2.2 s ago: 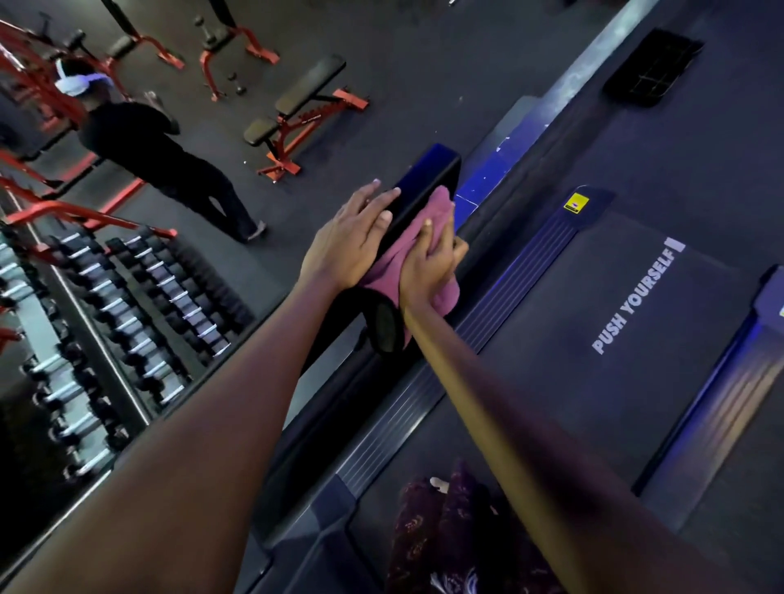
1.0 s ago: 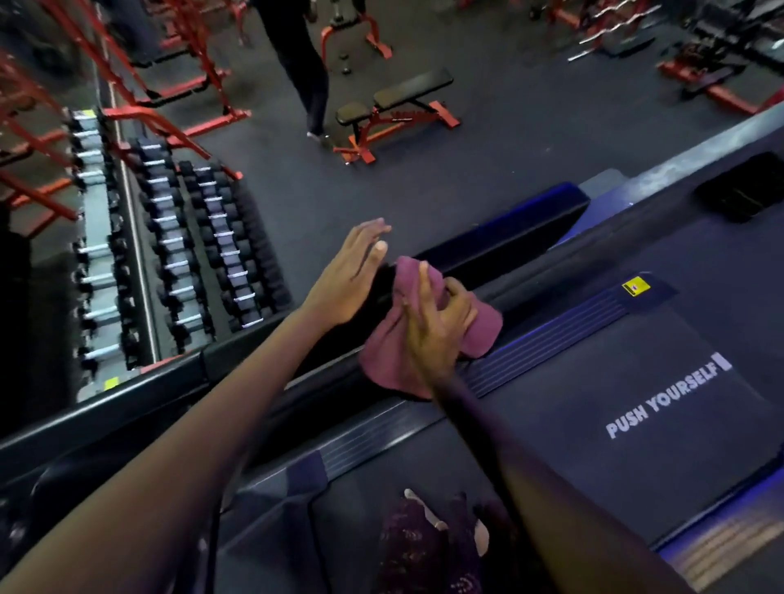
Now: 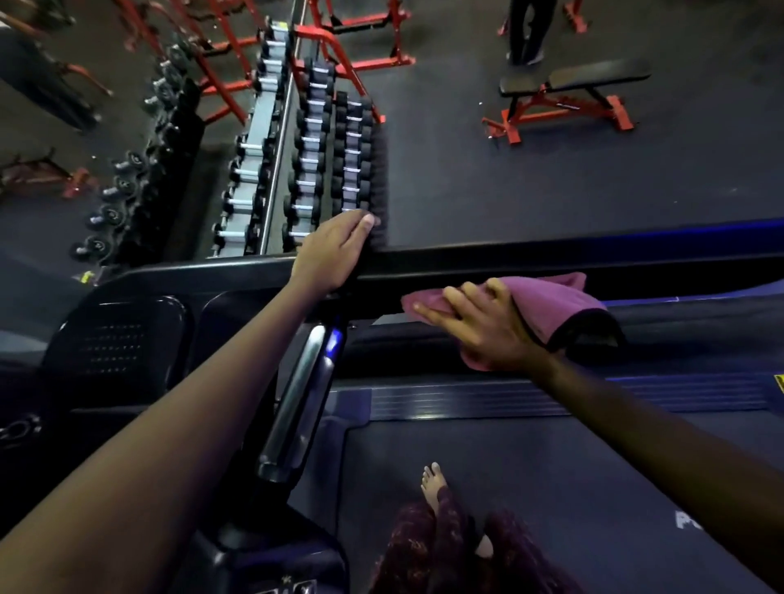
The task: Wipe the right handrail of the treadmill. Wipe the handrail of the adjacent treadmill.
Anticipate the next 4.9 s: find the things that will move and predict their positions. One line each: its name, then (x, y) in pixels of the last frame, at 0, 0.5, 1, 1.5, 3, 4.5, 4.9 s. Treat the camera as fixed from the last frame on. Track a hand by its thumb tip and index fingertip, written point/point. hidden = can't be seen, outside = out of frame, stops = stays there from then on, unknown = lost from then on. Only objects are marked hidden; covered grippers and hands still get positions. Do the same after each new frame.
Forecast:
pink cleaning cloth: (521, 315) (506, 315) (518, 314) (671, 311) (783, 319) outside outside
left hand: (367, 215)/(375, 221) (373, 217)/(371, 233) (378, 229)/(363, 236) (554, 249)/(523, 247) outside/(730, 226) outside/(731, 215) outside
right hand: (455, 299)/(420, 288) (442, 288)/(416, 267) (492, 235)/(495, 235) (685, 231)/(684, 231) outside outside outside

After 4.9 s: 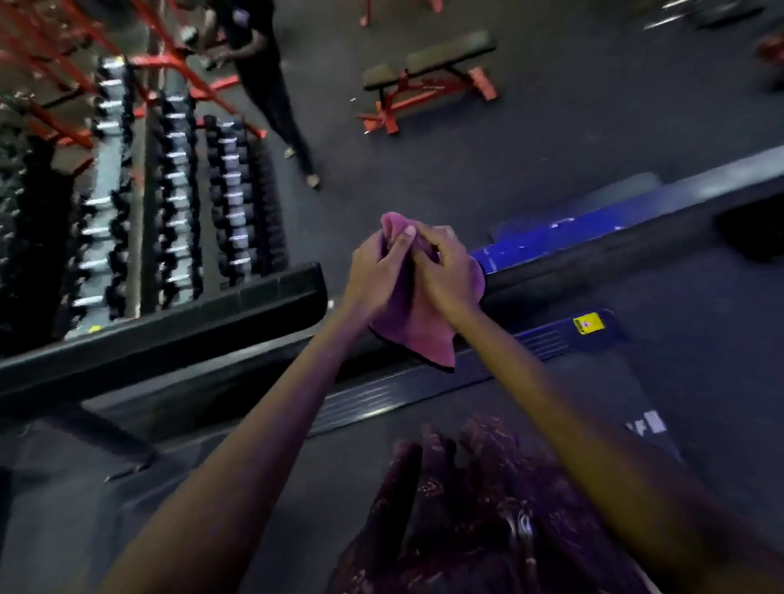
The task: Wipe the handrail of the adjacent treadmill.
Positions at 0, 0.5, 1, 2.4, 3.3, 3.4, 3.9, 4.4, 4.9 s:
pink cleaning cloth: (423, 298) (605, 366) outside outside outside outside hidden hidden hidden
left hand: (413, 226)/(413, 249) (644, 308)/(649, 296) outside outside unknown
right hand: (412, 241)/(408, 221) (651, 393)/(674, 380) outside outside unknown

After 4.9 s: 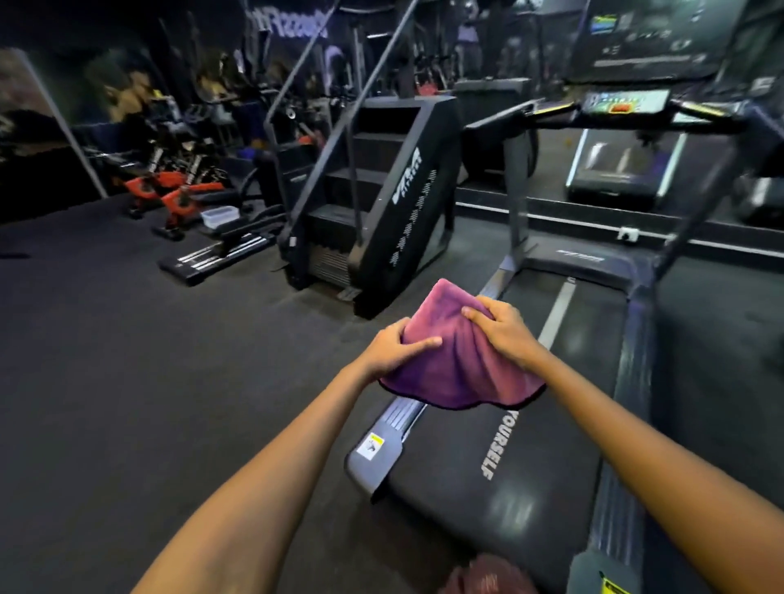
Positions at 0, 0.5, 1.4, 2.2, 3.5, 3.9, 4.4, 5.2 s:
pink cleaning cloth: (456, 350) (495, 313) (525, 119) (493, 124) (497, 125) (504, 122) stops
left hand: (443, 340)/(431, 333) (483, 299)/(476, 304) (513, 104)/(500, 121) (481, 128)/(486, 133) (454, 115)/(451, 123) (480, 112)/(467, 119) (485, 131)/(469, 133) (485, 134)/(468, 132)
right hand: (464, 311)/(465, 319) (511, 271)/(521, 286) (529, 94)/(540, 96) (475, 113)/(471, 116) (480, 123)/(467, 125) (485, 118)/(474, 118) (485, 119)/(474, 120) (493, 116)/(484, 118)

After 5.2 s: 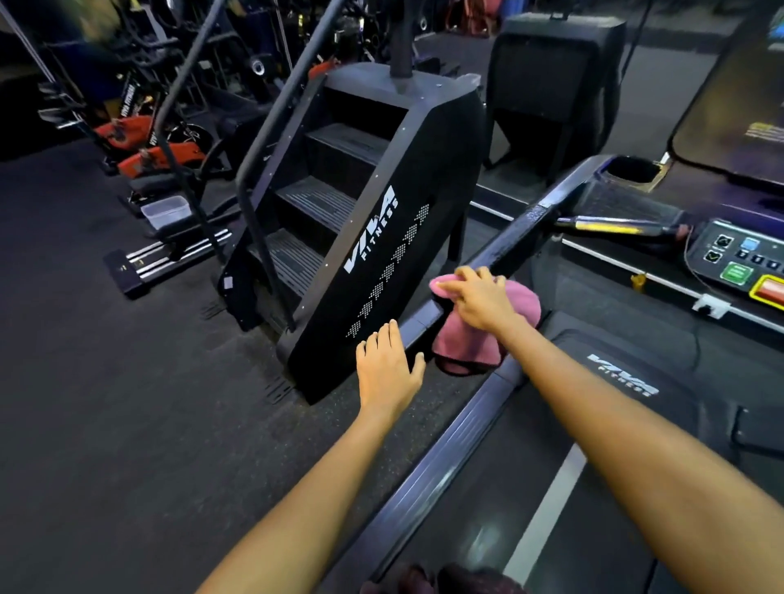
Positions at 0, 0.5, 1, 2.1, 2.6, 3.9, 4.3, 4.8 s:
pink cleaning cloth: (483, 323) (495, 311) (506, 291) (514, 287) (513, 291) (522, 281) (534, 268) (537, 268)
left hand: (419, 362)/(389, 336) (435, 325)/(397, 320) (447, 334)/(413, 298) (486, 327)/(453, 276) (495, 326)/(453, 276) (491, 325)/(455, 274) (494, 319)/(456, 276) (492, 278)/(462, 247)
right hand: (457, 293)/(440, 284) (462, 286)/(442, 277) (469, 274)/(445, 268) (498, 277)/(468, 270) (508, 283)/(477, 274) (495, 270)/(471, 257) (501, 255)/(484, 244) (508, 257)/(487, 239)

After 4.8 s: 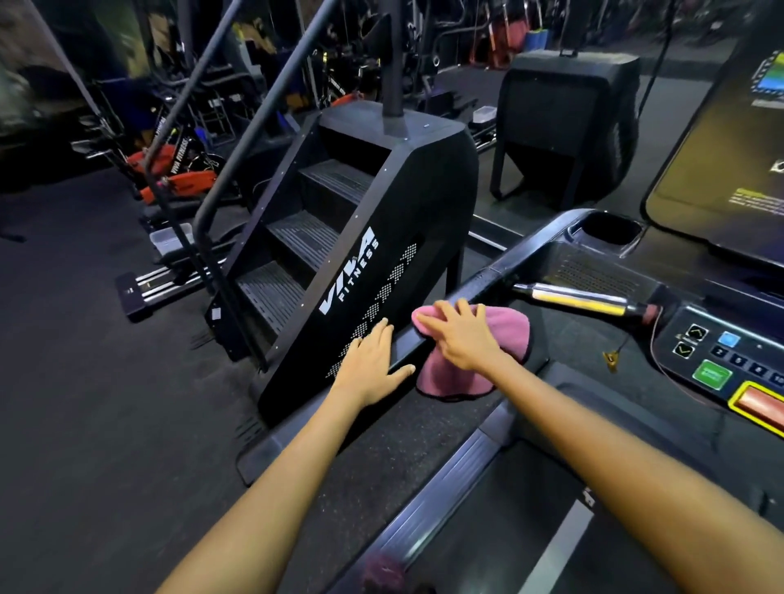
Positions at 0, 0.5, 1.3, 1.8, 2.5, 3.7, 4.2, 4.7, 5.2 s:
pink cleaning cloth: (473, 349) (481, 335) (499, 322) (496, 326) (510, 313) (553, 271) (555, 288) (561, 277) (565, 278)
left hand: (413, 361)/(388, 320) (432, 365)/(412, 313) (435, 364)/(415, 313) (474, 313)/(448, 282) (487, 321)/(451, 284) (490, 318)/(452, 285) (486, 306)/(453, 289) (514, 284)/(487, 256) (517, 283)/(488, 256)
right hand: (440, 334)/(419, 311) (455, 323)/(432, 305) (458, 286)/(458, 284) (471, 288)/(469, 281) (497, 271)/(489, 271) (513, 239)/(504, 236) (509, 267)/(504, 251) (530, 250)/(528, 239) (528, 251)/(535, 237)

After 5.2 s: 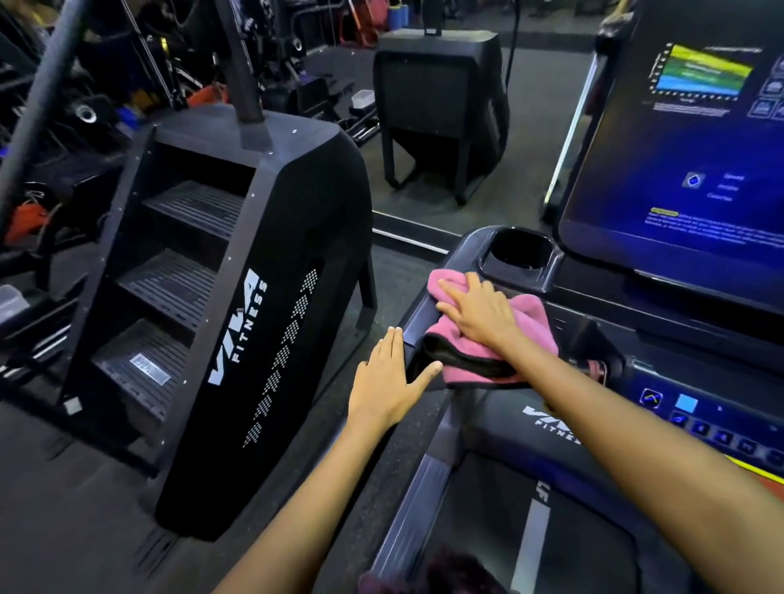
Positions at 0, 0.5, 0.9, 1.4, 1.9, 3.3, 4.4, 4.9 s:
pink cleaning cloth: (489, 329) (489, 335) (494, 319) (488, 311) (495, 298) (511, 289) (493, 307) (480, 310)
left hand: (436, 364)/(394, 324) (441, 358)/(396, 321) (439, 319)/(410, 302) (437, 316)/(412, 301) (441, 321)/(426, 299) (444, 273)/(430, 265) (456, 337)/(414, 312) (452, 349)/(410, 298)
right hand: (440, 304)/(444, 281) (443, 306)/(434, 289) (459, 293)/(451, 274) (454, 301)/(447, 276) (468, 265)/(461, 258) (481, 264)/(476, 253) (456, 292)/(440, 282) (453, 321)/(432, 311)

